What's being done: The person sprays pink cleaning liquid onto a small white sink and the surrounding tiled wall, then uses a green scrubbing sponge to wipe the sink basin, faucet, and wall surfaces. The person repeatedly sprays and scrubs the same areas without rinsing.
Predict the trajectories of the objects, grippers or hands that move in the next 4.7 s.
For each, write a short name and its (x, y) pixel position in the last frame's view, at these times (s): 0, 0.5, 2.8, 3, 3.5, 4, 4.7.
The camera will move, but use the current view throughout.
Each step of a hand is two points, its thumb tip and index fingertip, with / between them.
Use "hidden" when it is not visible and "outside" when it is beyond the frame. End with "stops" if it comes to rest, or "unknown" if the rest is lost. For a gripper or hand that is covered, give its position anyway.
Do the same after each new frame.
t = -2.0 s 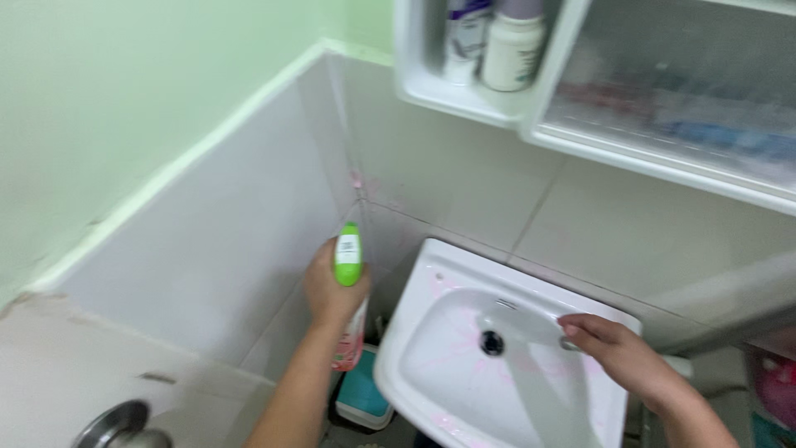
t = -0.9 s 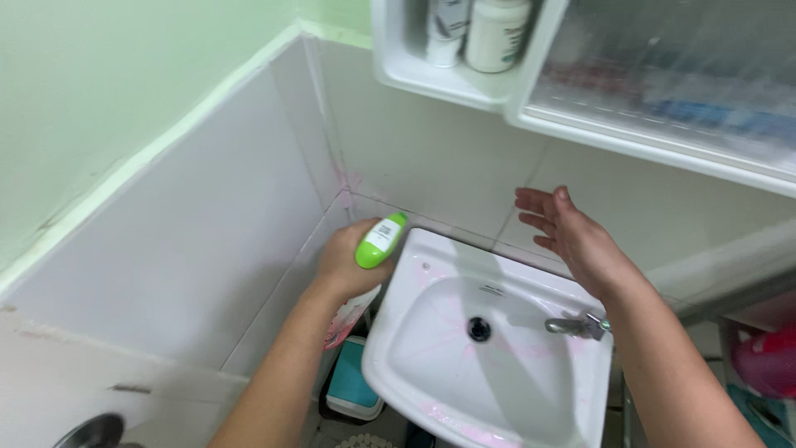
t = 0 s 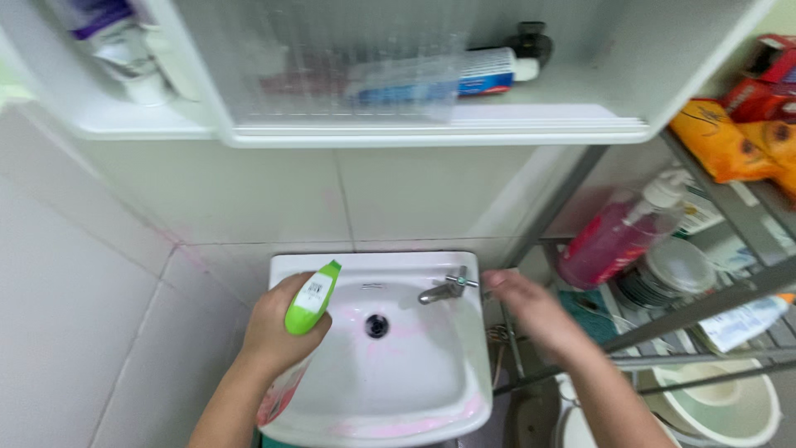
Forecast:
spray bottle with green trigger head: (302, 326) (466, 287) (345, 330) (334, 338) (326, 342) (413, 315) (365, 330)
green scrubbing sponge: (588, 317) (588, 317) (588, 317) (588, 317) (588, 317) (588, 317) (624, 314)
white toothbrush: (601, 312) (601, 312) (571, 397) (519, 349) (741, 339) (675, 326) hidden
left hand: (326, 312)/(323, 276) (507, 277)/(459, 216) (374, 316)/(362, 277) (372, 311)/(355, 297) (366, 313)/(349, 292) (459, 301)/(442, 273) (401, 311)/(389, 288)
right hand: (495, 279)/(485, 278) (450, 341)/(460, 283) (595, 411)/(600, 416) (545, 379)/(549, 382) (739, 363)/(735, 354) (691, 335)/(690, 323) (631, 308)/(641, 314)

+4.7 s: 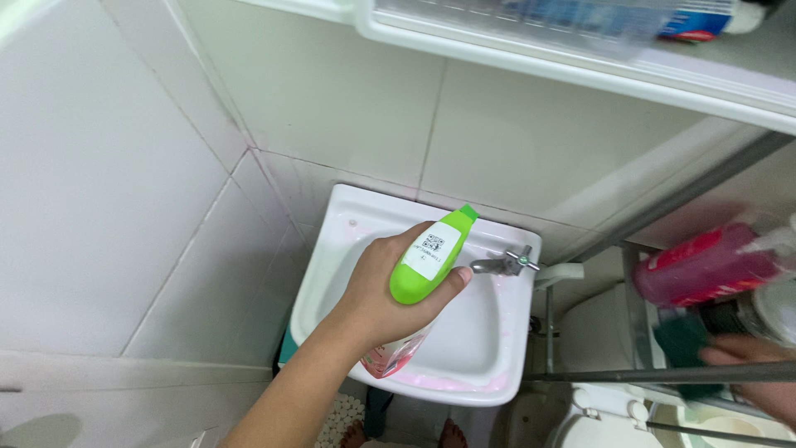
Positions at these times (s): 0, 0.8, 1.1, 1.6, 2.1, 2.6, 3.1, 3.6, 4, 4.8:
spray bottle with green trigger head: (418, 284) (268, 260) (287, 240) (291, 225) (245, 234) (235, 233) (200, 251) (185, 250) (184, 264) (157, 258)
green scrubbing sponge: (685, 348) (438, 268) (537, 160) (494, 180) (436, 177) (369, 167) (313, 157) (305, 150) (292, 128) (261, 146)
left hand: (464, 275)/(452, 250) (298, 255)/(310, 217) (316, 232)/(316, 196) (320, 214)/(323, 180) (279, 219)/(275, 195) (263, 220)/(258, 192) (229, 232)/(225, 198) (216, 230)/(208, 217) (211, 244)/(207, 226) (189, 246)/(186, 201)
right hand: (674, 344)/(681, 353) (455, 276)/(445, 255) (530, 194)/(547, 166) (465, 215)/(469, 176) (423, 221)/(417, 183) (360, 212)/(350, 170) (311, 203)/(296, 161) (294, 187)/(283, 147) (306, 156)/(298, 146) (252, 160)/(257, 148)

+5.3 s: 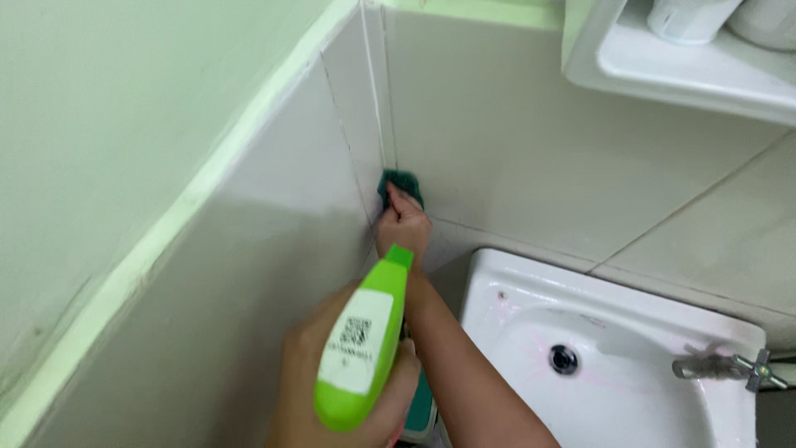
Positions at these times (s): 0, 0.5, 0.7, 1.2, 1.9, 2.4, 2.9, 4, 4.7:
spray bottle with green trigger head: (357, 367) (358, 367) (363, 367) (361, 373) (358, 359) (352, 354) (350, 362) (410, 358) (539, 392)
green scrubbing sponge: (400, 188) (399, 230) (401, 198) (388, 259) (391, 227) (403, 225) (399, 230) (578, 287) (658, 369)
left hand: (402, 361)/(398, 301) (408, 352)/(402, 285) (407, 346)/(399, 293) (404, 341)/(391, 283) (396, 347)/(383, 293) (391, 337)/(378, 299) (388, 342)/(377, 313) (443, 349)/(432, 321) (576, 409)/(578, 361)
right hand: (394, 220)/(393, 204) (395, 228)/(391, 216) (392, 224)/(391, 218) (381, 247)/(375, 247) (382, 250)/(379, 259) (378, 251)/(383, 249) (373, 256)/(378, 257) (621, 273)/(579, 261) (700, 344)/(642, 329)

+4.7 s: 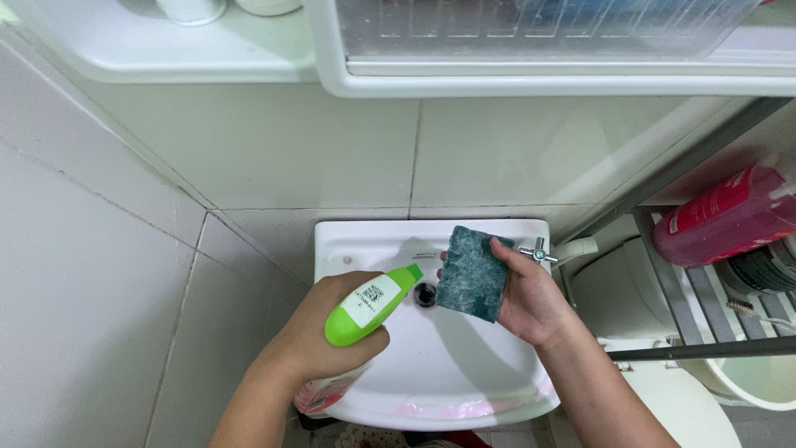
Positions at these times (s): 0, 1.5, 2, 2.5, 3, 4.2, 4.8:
spray bottle with green trigger head: (354, 330) (222, 419) (228, 431) (241, 418) (241, 415) (307, 320) (338, 309)
green scrubbing sponge: (474, 274) (342, 260) (358, 320) (361, 272) (440, 247) (454, 229) (513, 231)
left hand: (383, 333)/(391, 291) (256, 396)/(260, 353) (263, 412)/(264, 364) (277, 402)/(284, 349) (276, 406)/(278, 368) (337, 312)/(336, 287) (368, 304)/(376, 271)
right hand: (495, 242)/(460, 244) (323, 301)/(329, 258) (332, 358)/(346, 303) (347, 316)/(349, 272) (408, 270)/(434, 237) (452, 246)/(433, 222) (498, 232)/(522, 223)

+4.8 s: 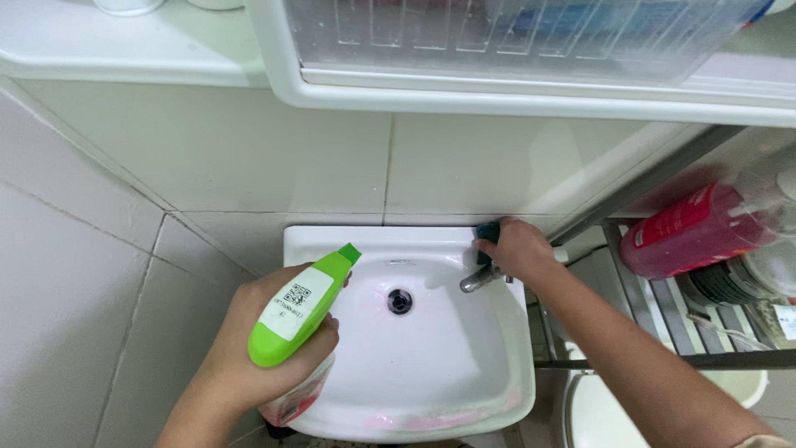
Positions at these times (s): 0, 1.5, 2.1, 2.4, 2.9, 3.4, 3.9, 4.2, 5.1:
spray bottle with green trigger head: (296, 331) (317, 336) (324, 342) (327, 348) (340, 342) (337, 384) (351, 398) (381, 405) outside
green scrubbing sponge: (488, 240) (510, 245) (515, 298) (503, 328) (491, 292) (501, 287) (507, 276) (517, 351) (350, 422)
left hand: (328, 326)/(339, 289) (350, 333)/(363, 290) (359, 338)/(370, 300) (361, 347)/(375, 303) (374, 344)/(379, 302) (370, 393)/(382, 333) (391, 397)/(392, 359) (420, 406)/(419, 363) outside/(258, 425)
right hand: (472, 242)/(497, 233) (505, 248)/(521, 240) (509, 306)/(543, 279) (468, 346)/(516, 303) (451, 321)/(508, 280) (485, 300)/(517, 275) (489, 288)/(522, 263) (512, 367)/(523, 322) outside/(352, 399)

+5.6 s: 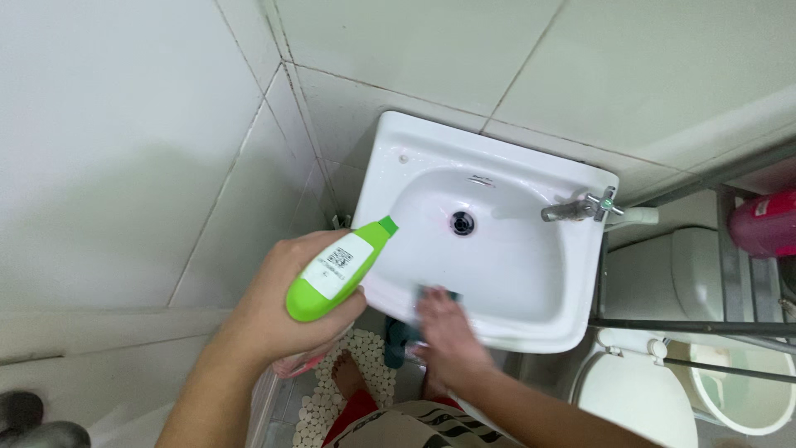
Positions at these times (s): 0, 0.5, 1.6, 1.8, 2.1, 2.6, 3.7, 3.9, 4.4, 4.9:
spray bottle with green trigger head: (326, 292) (402, 315) (256, 352) (249, 328) (273, 310) (316, 257) (332, 271) (316, 274) (305, 286) (300, 282)
green scrubbing sponge: (435, 305) (535, 323) (367, 215) (381, 188) (391, 176) (413, 178) (395, 290) (433, 305) (359, 291) (507, 313)
left hand: (360, 297)/(366, 259) (436, 324)/(436, 290) (294, 341)/(288, 311) (286, 330)/(287, 290) (301, 319)/(312, 270) (345, 263)/(351, 221) (364, 261)/(367, 225) (349, 266)/(353, 223) (337, 278)/(335, 236) (335, 273)/(338, 228)
right hand: (417, 350)/(423, 298) (532, 347)/(517, 307) (334, 245)/(351, 205) (344, 214)/(371, 175) (352, 198)/(378, 162) (367, 195)/(397, 162) (393, 320)/(402, 274) (436, 337)/(433, 294) (358, 296)/(365, 257) (472, 332)/(487, 296)

